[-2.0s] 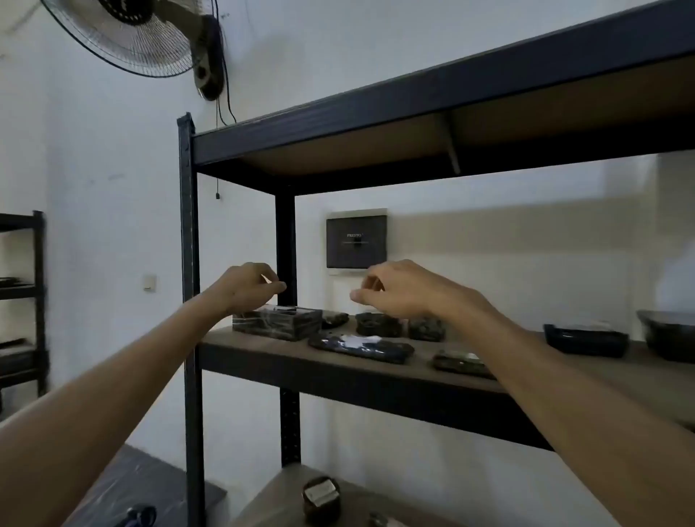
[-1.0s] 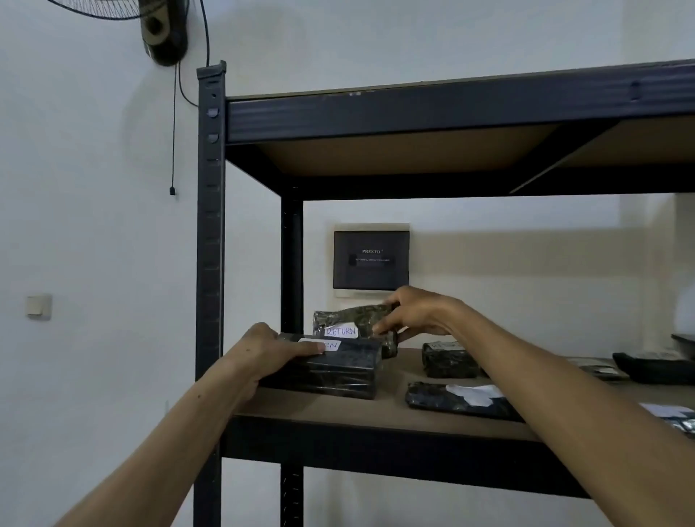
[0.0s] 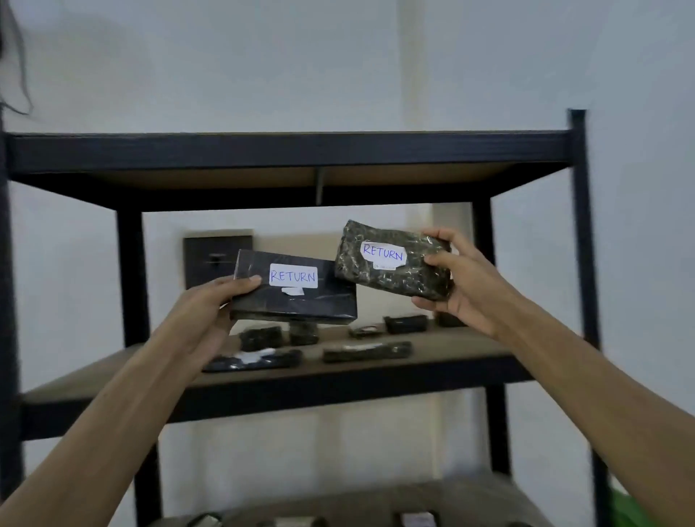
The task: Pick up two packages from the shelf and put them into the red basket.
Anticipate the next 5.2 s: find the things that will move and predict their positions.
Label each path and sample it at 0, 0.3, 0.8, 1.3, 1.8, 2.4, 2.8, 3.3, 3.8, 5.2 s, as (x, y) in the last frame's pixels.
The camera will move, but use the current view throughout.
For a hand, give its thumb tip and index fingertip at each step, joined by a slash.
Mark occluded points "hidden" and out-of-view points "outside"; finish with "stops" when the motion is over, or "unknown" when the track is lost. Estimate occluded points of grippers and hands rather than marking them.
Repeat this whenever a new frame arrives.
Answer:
large black box package: (295, 287) (518, 374) outside outside outside outside outside outside outside outside
wide olive wrapped package: (393, 261) (680, 364) outside outside outside outside outside outside outside outside
left hand: (260, 281)/(266, 279) (489, 370)/(477, 358) outside outside outside outside outside outside outside outside
right hand: (426, 261)/(420, 236) (679, 354)/(693, 317) outside outside outside outside outside outside outside outside

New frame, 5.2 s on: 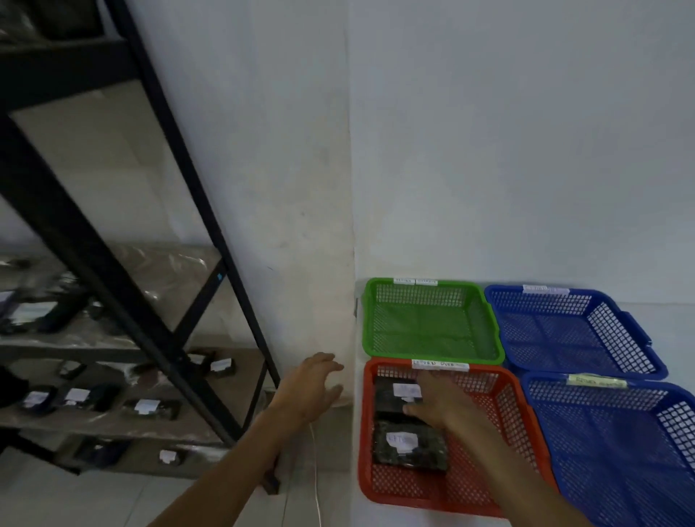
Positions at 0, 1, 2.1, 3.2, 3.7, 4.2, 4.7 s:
long flat black package: hidden outside outside outside outside (64, 362) (335, 394)
long flat olive package: hidden outside outside outside outside (247, 427) (455, 448)
left hand: (341, 384)/(343, 363) outside outside outside outside (49, 350)/(77, 323) (332, 379)/(342, 361)
right hand: (403, 408)/(416, 381) outside outside outside outside (163, 426)/(192, 393) (430, 437)/(454, 423)

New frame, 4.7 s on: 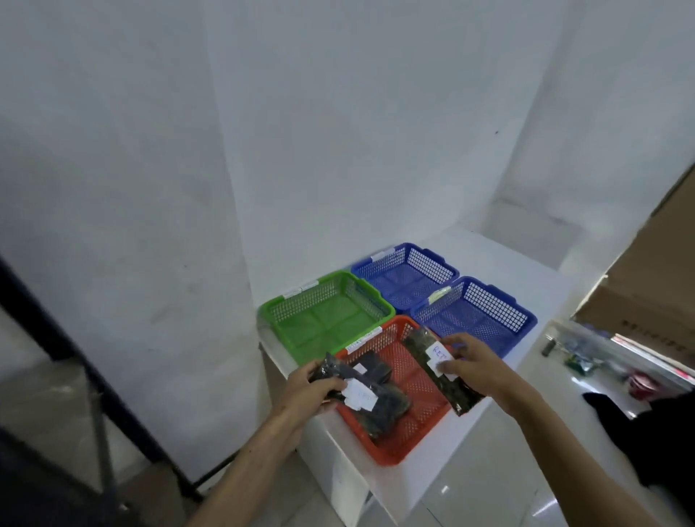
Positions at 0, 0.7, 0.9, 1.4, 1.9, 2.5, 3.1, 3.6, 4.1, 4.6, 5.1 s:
long flat black package: (354, 394) (390, 355) (400, 353) (403, 355) (400, 358) (400, 356) (407, 421) (404, 428) (407, 427) (406, 426) (401, 430)
long flat olive package: (441, 367) (427, 347) (420, 346) (409, 348) (407, 351) (405, 352) (410, 367) (427, 400) (426, 403) (429, 401) (433, 397)
left hand: (346, 385)/(340, 367) (389, 348)/(374, 341) (398, 342)/(383, 336) (399, 340)/(381, 330) (394, 347)/(380, 330) (395, 349)/(383, 341) (400, 421)/(394, 419) (398, 416)/(380, 415) (401, 414)/(397, 407) (399, 411)/(392, 405) (356, 386)/(349, 380)
right hand: (437, 366)/(440, 349) (432, 342)/(430, 335) (424, 338)/(423, 330) (417, 348)/(406, 330) (413, 355)/(404, 338) (419, 357)/(404, 333) (417, 364)/(409, 361) (429, 388)/(418, 388) (431, 395)/(417, 393) (435, 395)/(417, 388) (380, 371)/(372, 364)

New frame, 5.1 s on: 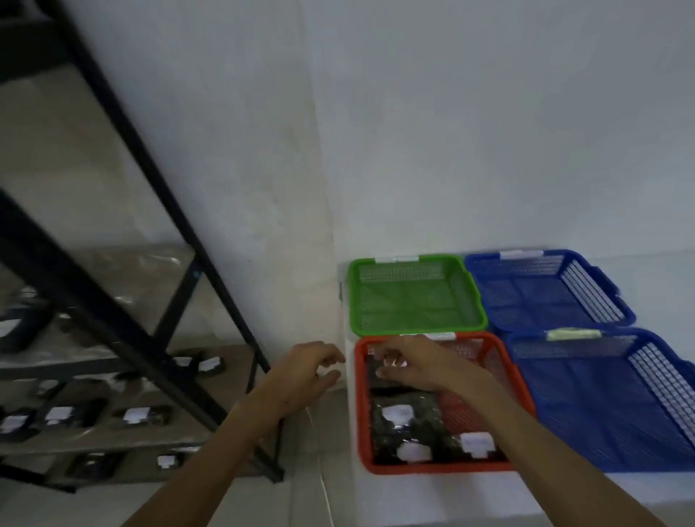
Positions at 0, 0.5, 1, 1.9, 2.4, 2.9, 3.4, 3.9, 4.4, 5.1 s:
small dark wrapped block: hidden outside outside outside outside outside outside (383, 354) (480, 392) (499, 393)
small olive wrapped block: hidden outside outside outside outside outside (181, 374) (503, 386) (523, 372) (501, 369)
left hand: (340, 370)/(342, 362) outside outside outside outside outside outside (388, 382)/(397, 331) (484, 420)/(475, 383) (448, 398)/(457, 378)
right hand: (379, 372)/(380, 361) outside outside outside outside outside (97, 430)/(133, 363) (485, 404)/(500, 378) (518, 379)/(535, 366) (498, 383)/(498, 346)

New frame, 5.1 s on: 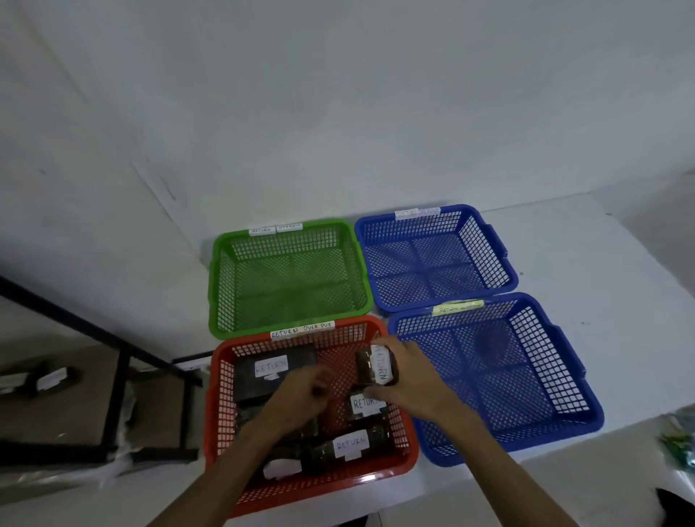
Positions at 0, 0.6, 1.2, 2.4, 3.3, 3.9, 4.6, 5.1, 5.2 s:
small olive wrapped block: (377, 365) (333, 403) (333, 410) hidden hidden hidden (332, 410) stops
left hand: (322, 403)/(334, 377) (327, 447)/(308, 400) (320, 448)/(307, 403) unknown
right hand: (366, 392)/(371, 345) (332, 424)/(329, 384) (335, 429)/(326, 385) unknown

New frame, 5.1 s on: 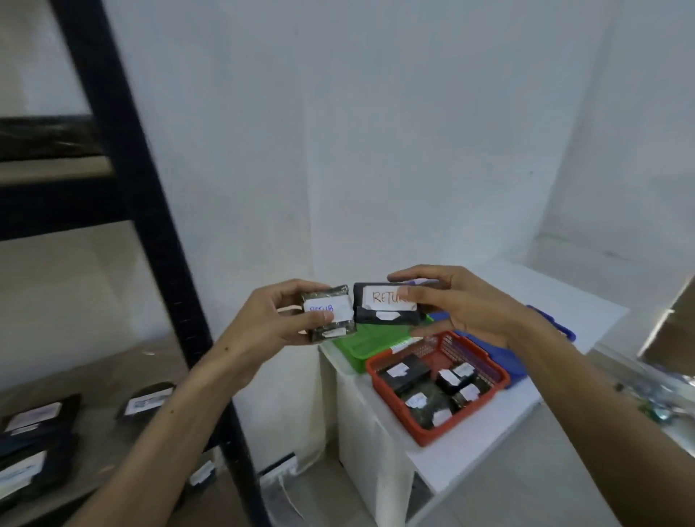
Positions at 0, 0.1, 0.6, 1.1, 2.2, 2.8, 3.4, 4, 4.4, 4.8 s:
small flat shiny packet: (328, 313) (363, 312) (422, 315) (437, 336) (433, 339) (426, 334) (435, 349) (435, 352) (440, 344) hidden
small black box package: (387, 303) (412, 306) (461, 315) (453, 326) (444, 346) (436, 357) (445, 342) (445, 348) (452, 340) hidden
left hand: (330, 319)/(331, 296) (364, 318)/(363, 299) (421, 324)/(422, 312) (435, 341)/(430, 335) (428, 346)/(423, 345) (421, 343)/(416, 345) (438, 358)/(427, 347) (433, 362)/(426, 353) (421, 346)/(415, 338) (350, 368)/(338, 351)
right hand: (403, 293)/(391, 282) (426, 296)/(422, 289) (466, 314)/(473, 312) (454, 324)/(458, 321) (448, 348)/(438, 334) (439, 359)/(433, 352) (445, 338)/(434, 333) (447, 345)/(434, 340) (432, 331)/(429, 329) (369, 334)/(359, 329)

